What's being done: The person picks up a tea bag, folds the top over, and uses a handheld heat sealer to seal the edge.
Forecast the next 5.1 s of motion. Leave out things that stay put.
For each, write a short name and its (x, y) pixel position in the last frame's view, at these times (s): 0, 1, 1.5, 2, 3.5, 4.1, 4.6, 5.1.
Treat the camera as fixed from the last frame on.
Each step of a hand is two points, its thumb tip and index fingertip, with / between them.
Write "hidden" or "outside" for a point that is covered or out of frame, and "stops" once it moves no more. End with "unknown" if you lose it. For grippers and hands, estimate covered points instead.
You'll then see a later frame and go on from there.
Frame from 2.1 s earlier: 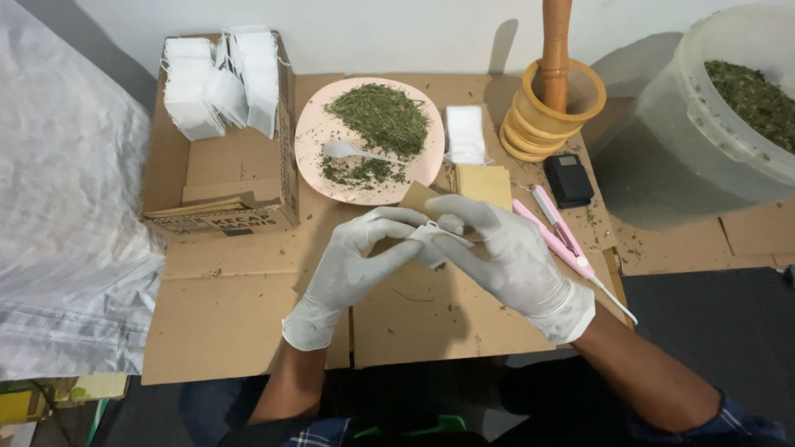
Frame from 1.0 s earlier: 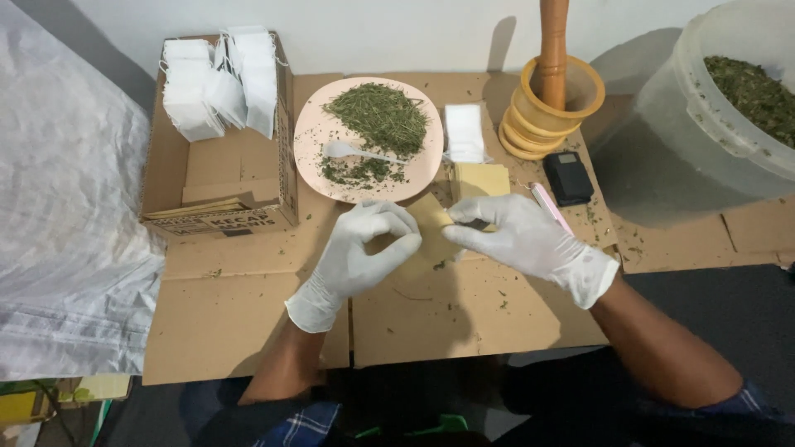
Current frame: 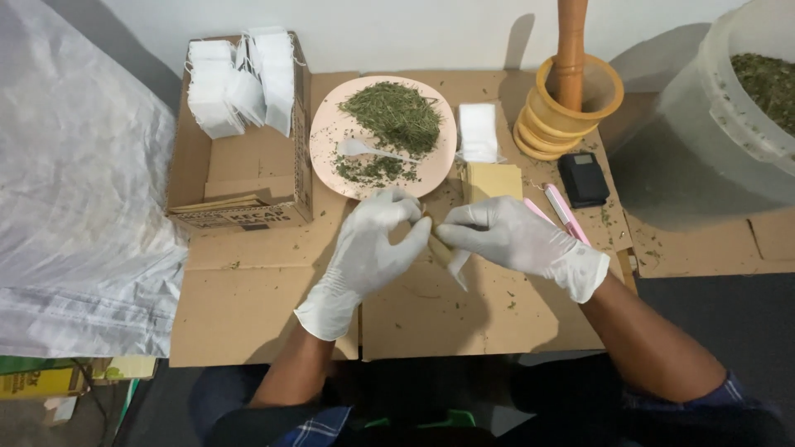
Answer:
white tea bag: (458, 264) (474, 265) hidden hidden (411, 198) (405, 219) (411, 218) (414, 224)
brown paper pouch: (436, 243) (440, 234) (442, 262) (437, 260) (403, 231) (396, 235) stops
left hand: (430, 220)/(417, 232) (439, 274)/(442, 180) (444, 295)/(459, 214) (458, 297)/(459, 210) (446, 250)/(392, 177) (427, 227)/(382, 195) (428, 239)/(387, 198) (420, 239)/(392, 205)
right hand: (436, 229)/(442, 254) (460, 235)/(473, 231) (465, 262)/(470, 261) (456, 266)/(458, 247) (423, 224)/(413, 212) (406, 234)/(412, 205) (412, 233)/(412, 218) (406, 246)/(406, 221)

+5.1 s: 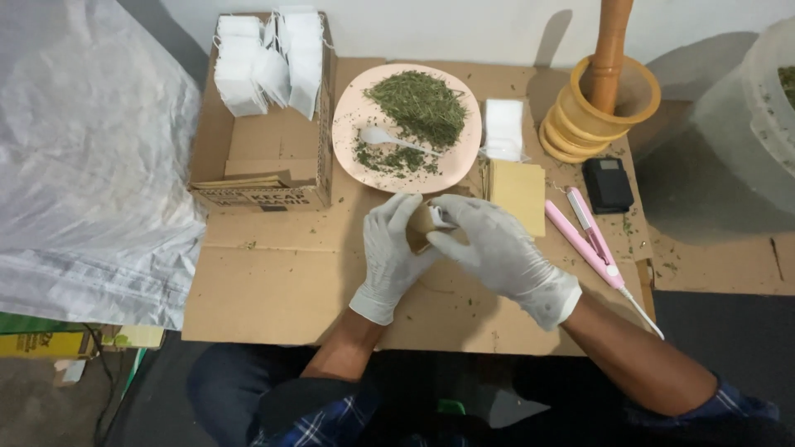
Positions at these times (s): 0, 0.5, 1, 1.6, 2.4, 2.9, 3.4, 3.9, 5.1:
brown paper pouch: (420, 228) (425, 224) (428, 223) (449, 213) (451, 222) (454, 228) (446, 266) (442, 264) (455, 245)
left hand: (442, 233)/(418, 197) (441, 228)/(419, 191) (436, 229)/(417, 195) (447, 230)/(448, 194) (447, 235)/(451, 209) (451, 254)/(456, 244) (445, 234)/(450, 234) (440, 227)/(445, 219) (444, 256)/(451, 242)
right hand: (430, 240)/(430, 214) (438, 236)/(439, 224) (414, 245)/(413, 236) (454, 239)/(468, 235) (460, 241)/(462, 222) (464, 222)/(464, 204) (459, 230)/(453, 220) (469, 234)/(458, 214) (484, 234)/(481, 203)

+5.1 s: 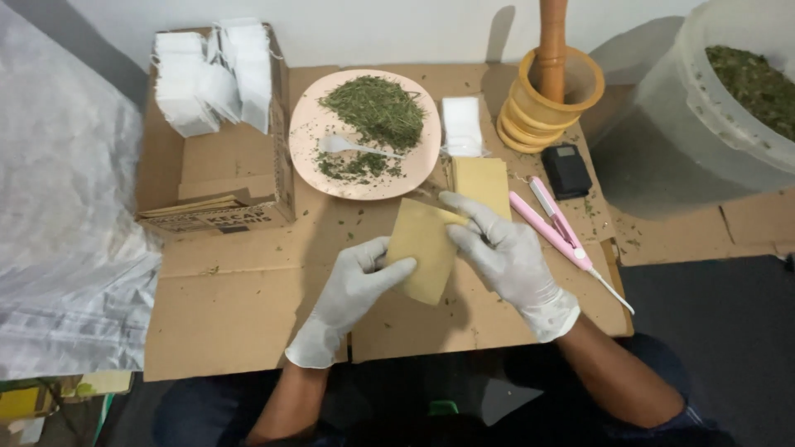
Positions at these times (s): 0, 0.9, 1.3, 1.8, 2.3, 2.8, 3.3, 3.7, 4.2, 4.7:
brown paper pouch: (424, 250) (409, 246) (415, 248) (417, 260) (417, 260) (407, 246) (403, 237) (405, 238) (404, 236) (402, 230)
pink handheld heat sealer: (551, 225) (575, 200) (485, 228) (446, 234) (444, 235) (434, 223) (433, 215) (436, 213) (436, 212) (443, 209)
left hand: (414, 261)/(419, 246) (406, 253)/(409, 250) (406, 260)/(413, 250) (407, 266)/(411, 262) (411, 262)/(414, 261) (383, 239)/(397, 223) (380, 235)/(390, 217) (383, 236)/(391, 216) (382, 235)/(390, 214) (392, 249)/(384, 213)
right hand: (452, 235)/(445, 204) (569, 226)/(587, 203) (491, 253)/(479, 202) (443, 252)/(440, 219) (445, 247)/(442, 221) (438, 238)/(434, 210) (438, 232)/(437, 204) (438, 230)/(439, 200) (438, 229)/(439, 201) (441, 221)/(436, 196)

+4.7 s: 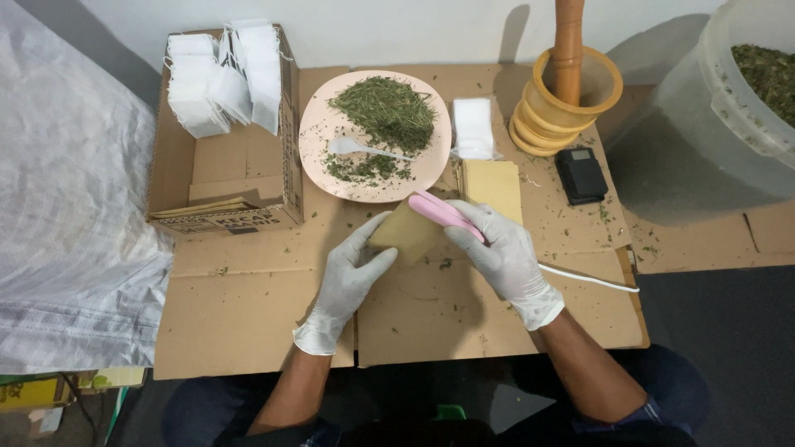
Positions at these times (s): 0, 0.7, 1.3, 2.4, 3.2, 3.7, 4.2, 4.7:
pink handheld heat sealer: (447, 216) (445, 218) (444, 223) (444, 222) (451, 220) (443, 227) (438, 243) (440, 244)
left hand: (397, 253)/(389, 215) (391, 251)/(381, 211) (388, 252)/(380, 210) (390, 253)/(384, 213) (389, 242)/(403, 230) (396, 241)/(392, 206) (411, 261)/(412, 215) (415, 257)/(420, 228)
right hand: (447, 225)/(442, 199) (450, 229)/(442, 209) (453, 231)/(441, 220) (455, 233)/(441, 222) (449, 229)/(446, 206) (445, 238)/(444, 212) (447, 261)/(441, 228) (450, 261)/(443, 230)

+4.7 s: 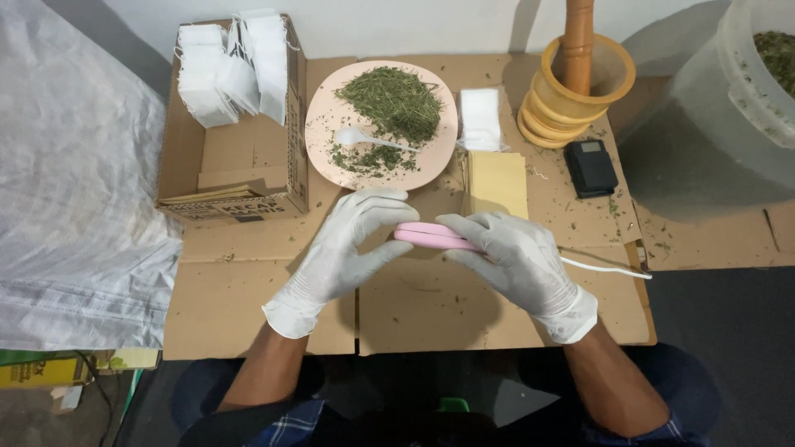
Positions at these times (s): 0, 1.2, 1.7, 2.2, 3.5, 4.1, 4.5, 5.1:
pink handheld heat sealer: (441, 236) (442, 228) (448, 224) (449, 222) (454, 217) stops
left hand: (415, 247)/(419, 218) (394, 241)/(403, 222) (396, 239)/(407, 226) (393, 241)/(404, 230) (397, 242)/(408, 218) (399, 242)/(409, 222) (396, 238)/(406, 221) (395, 235)/(409, 223)
right hand: (451, 253)/(444, 222) (452, 249)/(447, 214) (456, 242)/(452, 208) (457, 240)/(454, 206) (461, 233)/(456, 202) stops

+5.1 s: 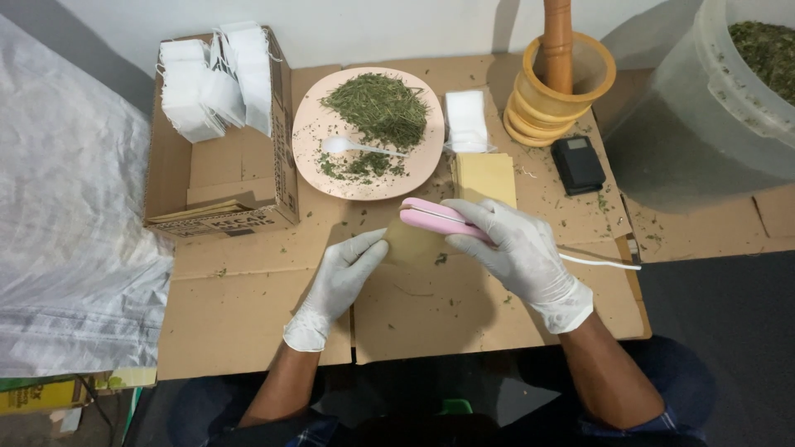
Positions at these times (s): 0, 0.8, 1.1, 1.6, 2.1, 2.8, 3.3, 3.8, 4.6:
brown paper pouch: (414, 242) (405, 228) (404, 226) (396, 221) (401, 202) (406, 220) (398, 252) (179, 136) (221, 189)
pink handheld heat sealer: (447, 220) (566, 191) (552, 203) (540, 205) (554, 225) stops
left hand: (386, 242)/(399, 228) (376, 234)/(392, 218) (374, 231)/(392, 219) (365, 226)/(381, 209) (375, 222)/(389, 202) (366, 230)/(374, 209) (371, 267)/(388, 245) (115, 142)/(120, 131) (184, 185)/(194, 181)
right hand: (451, 239)/(448, 203) (560, 213)/(583, 191) (542, 221)/(568, 188) (530, 226)/(556, 188) (427, 220)/(428, 202) (431, 229)/(433, 216) (397, 264)/(409, 256) (459, 209)/(458, 192) (468, 241)/(467, 231)

